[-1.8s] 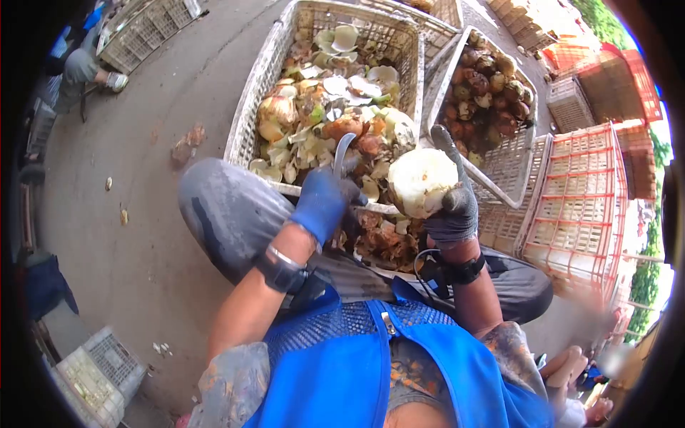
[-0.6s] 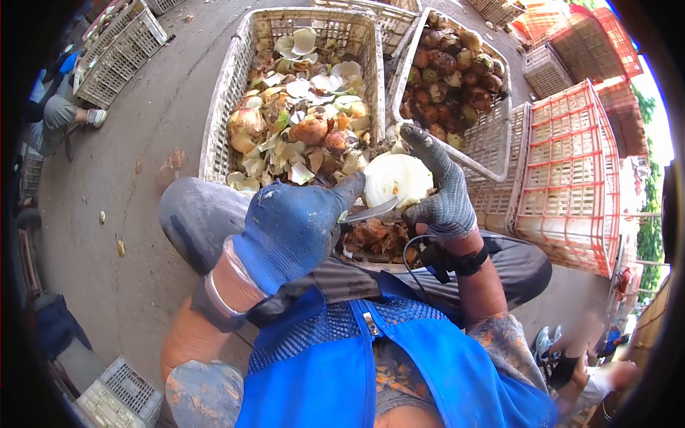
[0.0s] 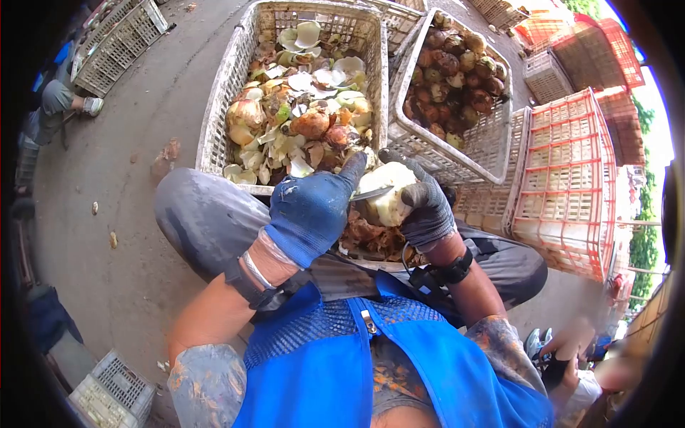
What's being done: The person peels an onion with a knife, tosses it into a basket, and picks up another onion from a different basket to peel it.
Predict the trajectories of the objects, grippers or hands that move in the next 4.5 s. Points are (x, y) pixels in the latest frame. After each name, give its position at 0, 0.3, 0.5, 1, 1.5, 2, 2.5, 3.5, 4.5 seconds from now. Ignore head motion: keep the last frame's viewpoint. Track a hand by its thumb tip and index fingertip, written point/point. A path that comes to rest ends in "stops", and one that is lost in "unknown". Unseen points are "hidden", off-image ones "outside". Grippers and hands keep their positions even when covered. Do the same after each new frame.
small curved knife: (364, 196) (361, 186) (343, 151) (390, 212) (386, 198) (381, 186) (348, 143) (384, 207) (368, 205)
pale yellow onion: (386, 193) (393, 185) (390, 198) (418, 200) (400, 201) (399, 197) (386, 213) (412, 195) (414, 197)
left hand: (341, 189)/(363, 155) (352, 196)/(365, 166) (340, 170)/(341, 149) (366, 194)/(386, 168) (362, 165)/(388, 144) (368, 174)/(386, 142) (351, 159)/(353, 133) (375, 200)/(408, 176) (364, 202)/(380, 161)
right hand: (408, 192)/(379, 159) (417, 180)/(391, 153) (416, 204)/(393, 162) (453, 205)/(406, 160) (437, 184)/(389, 171) (430, 178)/(391, 167) (421, 199)/(378, 178) (438, 198)/(401, 161) (432, 215)/(409, 152)

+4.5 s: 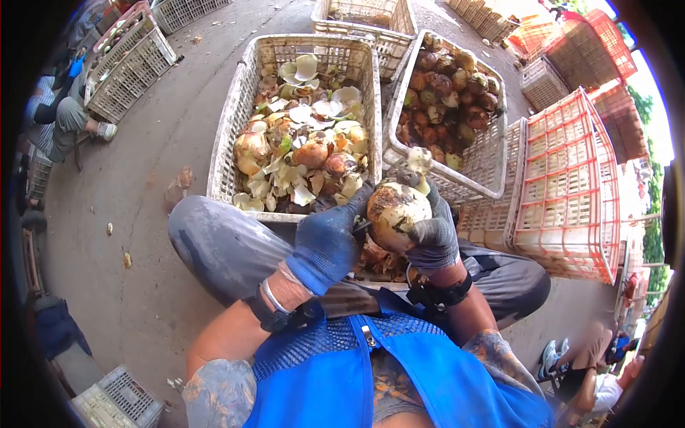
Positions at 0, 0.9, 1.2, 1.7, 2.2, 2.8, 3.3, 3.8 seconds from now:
small curved knife: (361, 226) (320, 166) (313, 151) (370, 188) (316, 151) (311, 147) (309, 143) (336, 161)
pale yellow onion: (398, 216) (374, 203) (401, 191) (398, 196) (401, 188) (364, 185) (370, 214) (389, 180)
left hand: (357, 224)/(369, 185) (352, 195)/(358, 179) (331, 160)/(322, 137) (360, 195)/(373, 161) (328, 173)/(322, 152) (337, 162)/(332, 148) (319, 156)/(314, 130) (373, 184)/(358, 154)
right hand: (413, 230)/(395, 175) (403, 196)/(375, 178) (433, 181)/(400, 169) (429, 181)/(394, 172) (435, 178)/(398, 166) (410, 177)/(365, 166) (392, 213)/(355, 182) (392, 208)/(422, 130)

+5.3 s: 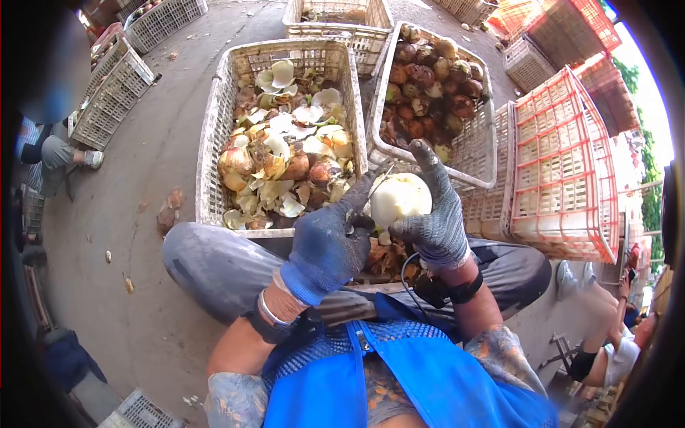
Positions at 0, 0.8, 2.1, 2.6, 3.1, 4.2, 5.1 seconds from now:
small curved knife: (371, 187) (342, 191) (337, 175) (325, 152) (312, 155) stops
pale yellow onion: (400, 202) (414, 208) (566, 198) hidden hidden hidden hidden
left hand: (359, 227)/(367, 180) (335, 220)/(334, 181) (317, 197)/(331, 168) (329, 167)/(335, 143) (313, 167)/(320, 143) stops
right hand: (380, 228)/(421, 141) (409, 235)/(426, 149) (532, 207)/(612, 180) (496, 136)/(493, 130) (446, 161)/(433, 149) (335, 76)/(328, 56) (452, 109)/(452, 102)

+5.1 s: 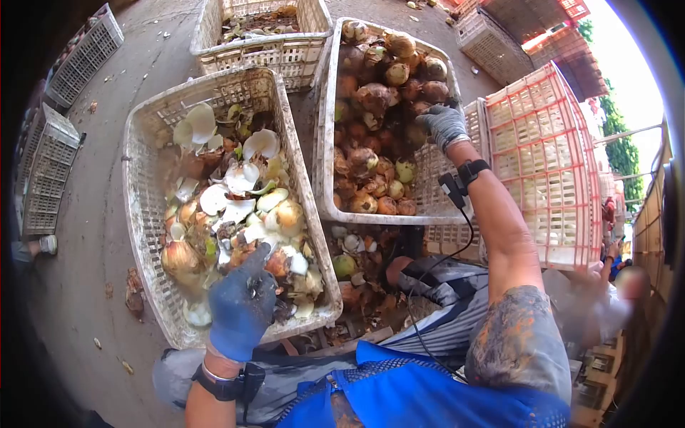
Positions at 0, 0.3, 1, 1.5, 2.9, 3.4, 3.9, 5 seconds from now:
small curved knife: (260, 273) (263, 278) (255, 267) hidden hidden (297, 328) (264, 353) (329, 377)
large reddish-brown onion: (372, 98) (364, 149) (373, 151) (340, 341) (377, 366) (346, 363) (321, 358) (366, 368)
left hand: (266, 283)/(264, 247) (271, 281)/(271, 248) (273, 272)/(265, 233) (319, 379)/(276, 341) (323, 358)/(343, 344) (318, 346)/(314, 332) (296, 363)/(288, 340) (323, 364)/(325, 351)
right hand: (416, 127)/(414, 116) (380, 164)/(380, 144) (374, 161)/(367, 137) (346, 380)/(330, 270) (390, 353)/(351, 345) (370, 394)/(330, 321) (360, 392)/(310, 321) (408, 375)/(340, 334)

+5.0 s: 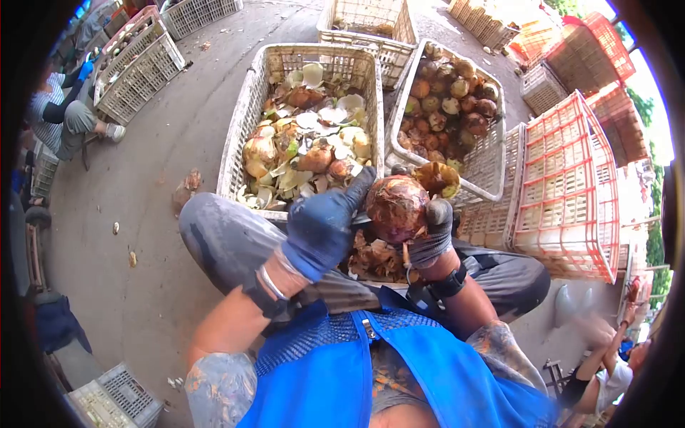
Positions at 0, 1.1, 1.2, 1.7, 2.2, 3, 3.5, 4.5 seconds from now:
small curved knife: (361, 219) (361, 233) (359, 231) (337, 204) (306, 169) (365, 204) (384, 203) (350, 178)
large reddish-brown onion: (397, 209) (394, 223) (392, 222) (387, 222) (396, 191) (440, 191) (409, 200) (392, 191)
left hand: (359, 212)/(373, 170) (350, 233)/(373, 201) (355, 237)/(369, 198) (371, 220)/(362, 199) (345, 196)/(345, 190) (365, 212)/(368, 200) (360, 201)/(379, 174) (369, 199)/(366, 188)
right hand: (432, 209)/(384, 179) (384, 234)/(387, 197) (387, 232)/(387, 194) (395, 219)/(379, 194) (420, 191)/(404, 163) (468, 173)/(433, 160) (441, 182)/(403, 175) (417, 173)/(391, 166)

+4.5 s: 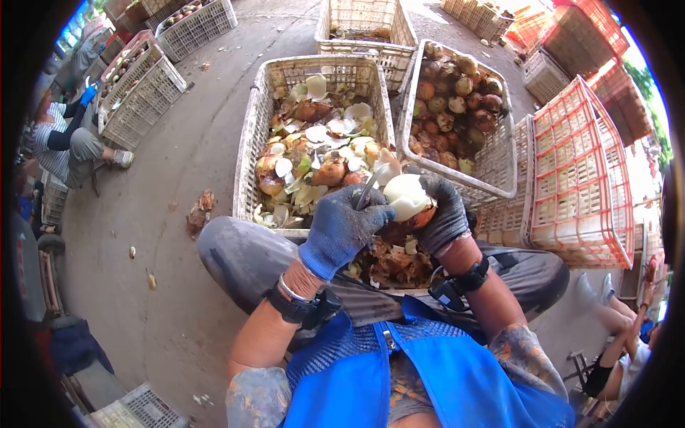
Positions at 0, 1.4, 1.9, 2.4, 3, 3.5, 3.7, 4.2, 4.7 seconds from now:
small curved knife: (366, 193) (362, 193) (366, 204) (319, 166) (361, 207) (308, 183) (316, 199) (324, 186) (343, 149)
large reddish-brown onion: (409, 201) (397, 184) (405, 196) (392, 228) (392, 214) (437, 200) (469, 189) hidden hidden
left hand: (387, 212)/(383, 200) (357, 201)/(363, 174) (349, 208)/(359, 176) (325, 180)/(330, 170) (356, 211)/(373, 181) (317, 207)/(311, 188) (320, 222)/(315, 197) (321, 220)/(321, 195) (354, 168)/(354, 148)
right hand: (432, 180)/(405, 175) (427, 154)/(384, 151) (420, 190)/(400, 158) (402, 239)/(386, 160) (390, 230)/(393, 149) (462, 186)/(431, 143) (506, 170)/(477, 145) (521, 141)/(508, 147) (499, 107)/(503, 105)

